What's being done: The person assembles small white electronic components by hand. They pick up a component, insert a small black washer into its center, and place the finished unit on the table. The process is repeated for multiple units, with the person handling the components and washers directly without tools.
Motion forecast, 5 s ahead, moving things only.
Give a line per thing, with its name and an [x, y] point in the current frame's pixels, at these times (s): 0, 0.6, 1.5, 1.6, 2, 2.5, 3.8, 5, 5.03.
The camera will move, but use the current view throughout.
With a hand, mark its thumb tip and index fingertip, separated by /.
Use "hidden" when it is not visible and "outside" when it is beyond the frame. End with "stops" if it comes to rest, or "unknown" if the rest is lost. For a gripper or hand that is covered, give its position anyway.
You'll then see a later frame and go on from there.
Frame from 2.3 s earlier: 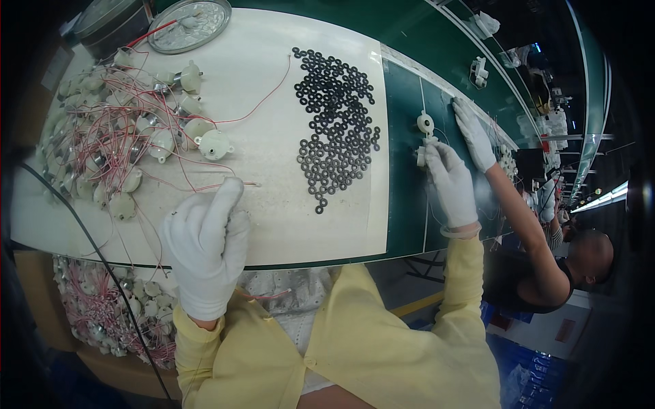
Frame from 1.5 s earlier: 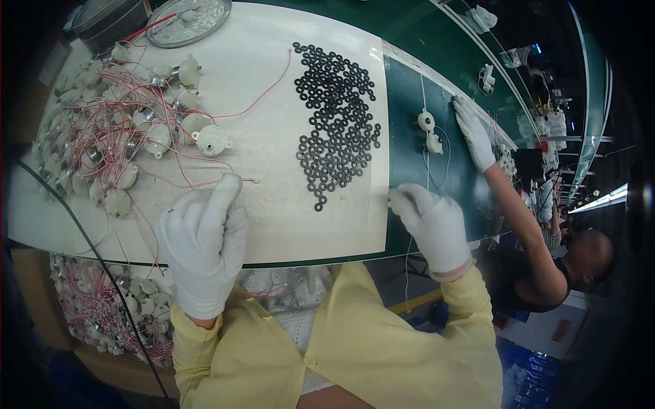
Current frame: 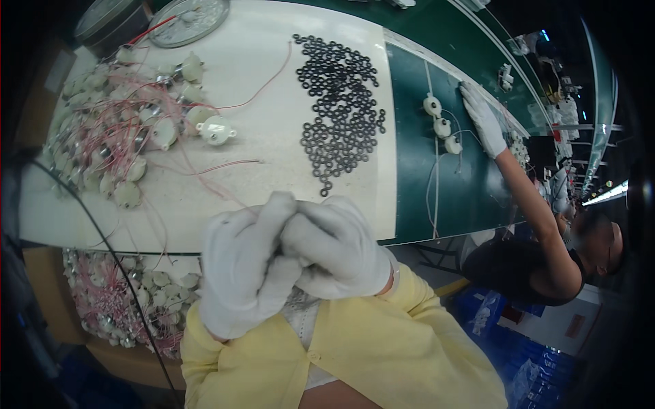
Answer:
white component with wires: [292, 245] [402, 214] [384, 163] [383, 159] [376, 161] [376, 177] [371, 181] [428, 169] [431, 164]
white component with wires: [215, 131] [212, 129] [254, 170] [255, 171] [257, 170] [256, 169] [257, 171] [250, 174] [250, 175]
left hand: [303, 259]/[275, 194] [228, 146]/[231, 117] [252, 175]/[249, 146] [255, 176]/[247, 146] [258, 178]/[252, 147] [260, 177]/[248, 145] [261, 178]/[248, 146] [255, 180]/[237, 149] [256, 181]/[237, 151]
right hand: [286, 265]/[268, 230] [402, 196]/[393, 197] [393, 170]/[385, 151] [393, 168]/[385, 146] [390, 168]/[380, 146] [386, 188]/[376, 162] [365, 185]/[380, 176] [424, 165]/[426, 157] [431, 164]/[433, 152]

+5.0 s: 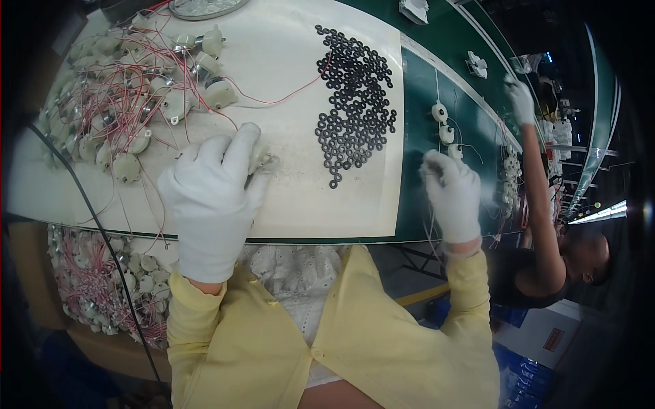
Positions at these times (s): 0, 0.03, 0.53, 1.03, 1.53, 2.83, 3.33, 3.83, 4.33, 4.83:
white component with wires: [431, 170] [434, 166] [443, 144] stops
white component with wires: [259, 158] [259, 159] [330, 223] [428, 231] [383, 189] [356, 175] [366, 173] [402, 167] [417, 169] [418, 160]
white component with wires: [219, 95] [219, 95] [219, 95] [235, 112] [250, 128] [241, 159] [240, 154] [241, 153] [230, 159] [173, 177]
left hand: [262, 166]/[248, 132] [263, 166]/[247, 134] [356, 249]/[338, 195] [224, 102]/[226, 80] [239, 128]/[243, 103] [249, 168]/[238, 125] [249, 169]/[234, 129] [251, 163]/[228, 140] [260, 161]/[216, 144] [218, 176]/[173, 161]
right hand: [424, 166]/[428, 158] [431, 166]/[435, 155] [360, 230]/[380, 188] [455, 218]/[394, 196] [372, 203]/[375, 176] [357, 190]/[351, 168] [383, 186]/[366, 171] [414, 182]/[418, 164] [417, 179]/[425, 180] [408, 162]/[419, 147]

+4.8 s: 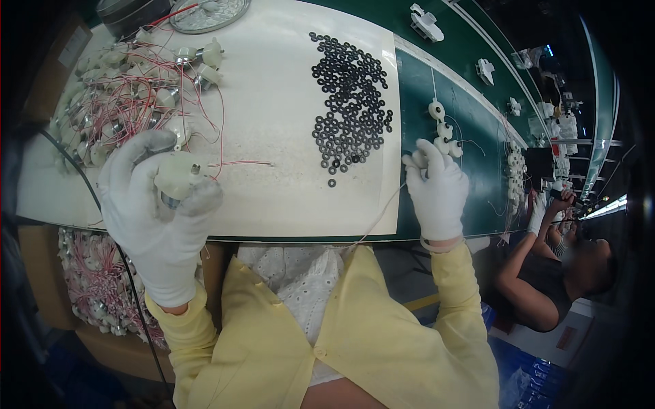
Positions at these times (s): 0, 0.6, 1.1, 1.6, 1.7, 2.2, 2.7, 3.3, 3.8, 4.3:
white component with wires: [420, 160] [453, 154] stops
white component with wires: [178, 176] [207, 180] [374, 201] [411, 175] [409, 178] [390, 166] [374, 166] [393, 174] [418, 169] [437, 150]
white component with wires: [208, 76] [208, 76] [208, 76] [230, 88] [247, 105] [272, 164] [272, 162] [270, 162] [272, 163] [321, 191]
left hand: [220, 176]/[179, 163] [246, 184]/[199, 154] [310, 200]/[293, 189] [229, 90]/[222, 77] [243, 104]/[233, 97] [258, 167]/[263, 132] [261, 169]/[264, 129] [263, 173]/[264, 129] [268, 172]/[263, 126] [332, 205]/[320, 138]
right hand: [410, 162]/[420, 146] [459, 179]/[472, 155] [369, 224]/[354, 159] [414, 174]/[409, 164] [404, 175]/[409, 162] [390, 175]/[385, 154] [379, 175]/[375, 155] [399, 172]/[395, 161] [417, 169]/[419, 161] [301, 231]/[328, 149]

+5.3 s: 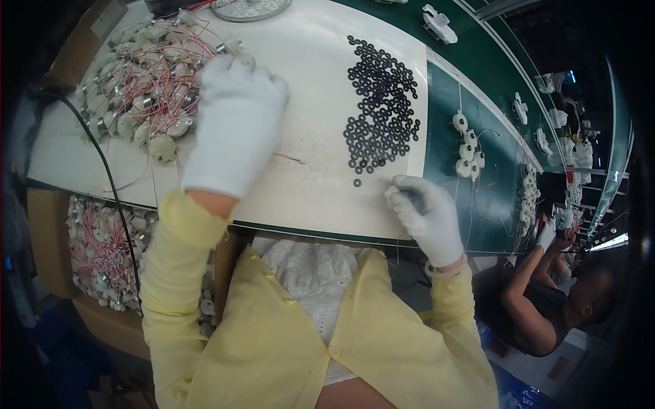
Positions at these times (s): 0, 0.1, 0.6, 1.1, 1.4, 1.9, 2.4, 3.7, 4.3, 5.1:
white component with wires: [399, 194] [395, 195] [383, 191] [368, 196] [365, 204] [402, 199] [436, 182] [464, 167] stops
left hand: [269, 96]/[270, 83] [270, 121]/[273, 101] [254, 141]/[257, 109] [292, 153]/[291, 129] [292, 148]/[290, 122] [290, 151]/[288, 123] unknown
right hand: [398, 201]/[395, 181] [394, 200]/[390, 178] [386, 199]/[379, 176] [366, 207]/[368, 184] [366, 206]/[372, 190] [425, 195]/[429, 179] [422, 174]/[428, 151] [392, 186]/[388, 156] [383, 195]/[377, 181] [391, 185]/[405, 203]

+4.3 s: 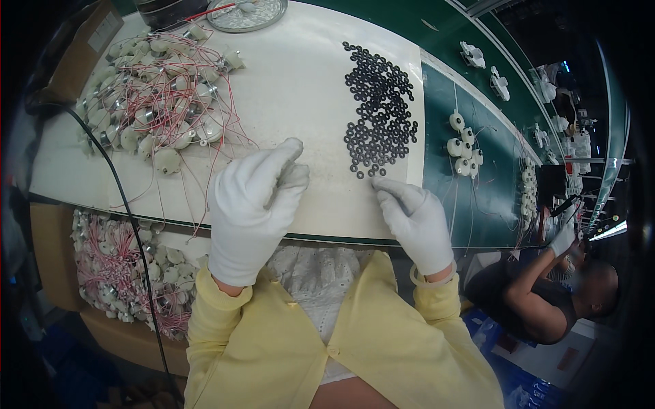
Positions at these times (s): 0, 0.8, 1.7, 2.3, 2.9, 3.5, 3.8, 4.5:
white component with wires: hidden hidden [315, 219] [301, 200] [318, 207] [456, 229] [413, 194] [398, 176]
white component with wires: [231, 60] [231, 60] [231, 60] [231, 60] [231, 60] hidden hidden [296, 172]
left hand: [291, 177]/[293, 146] [296, 176]/[298, 150] [311, 200]/[309, 162] [296, 183]/[292, 155] [305, 187]/[311, 157] [256, 54]/[247, 47] [268, 101]/[262, 97] [291, 174]/[292, 137]
right hand: [385, 197]/[378, 183] [392, 187]/[407, 204] [347, 219]/[340, 185] [401, 200]/[418, 159] [364, 220]/[378, 181] [464, 245]/[442, 189] [408, 200]/[408, 182] [404, 187]/[397, 164]

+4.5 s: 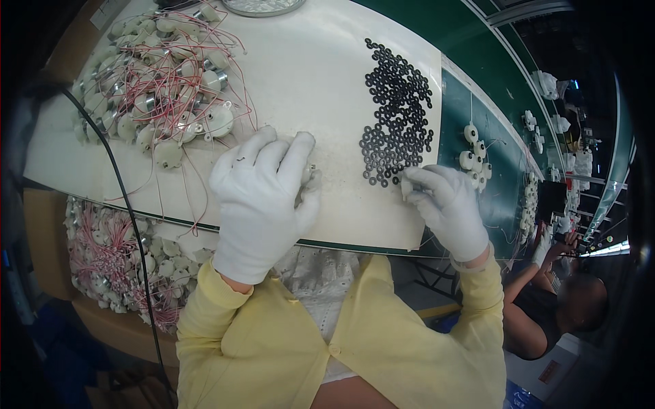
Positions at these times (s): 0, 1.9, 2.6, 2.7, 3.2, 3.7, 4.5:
white component with wires: [411, 187] [414, 188] [411, 195] [422, 185] [432, 212] [468, 178] [468, 178]
white component with wires: [308, 176] [307, 172] [306, 173] [306, 173] [300, 170] [360, 225] [423, 269]
left hand: [301, 174]/[306, 137] [304, 172]/[309, 134] [303, 172]/[305, 134] [302, 172]/[306, 134] [297, 174]/[301, 134] [360, 230]/[356, 175] [213, 31]/[203, 18]
right hand: [413, 195]/[409, 173] [412, 198]/[411, 181] [413, 196]/[415, 181] [425, 197]/[421, 180] [423, 206]/[433, 194] [354, 249]/[387, 204] [433, 292]/[391, 216]

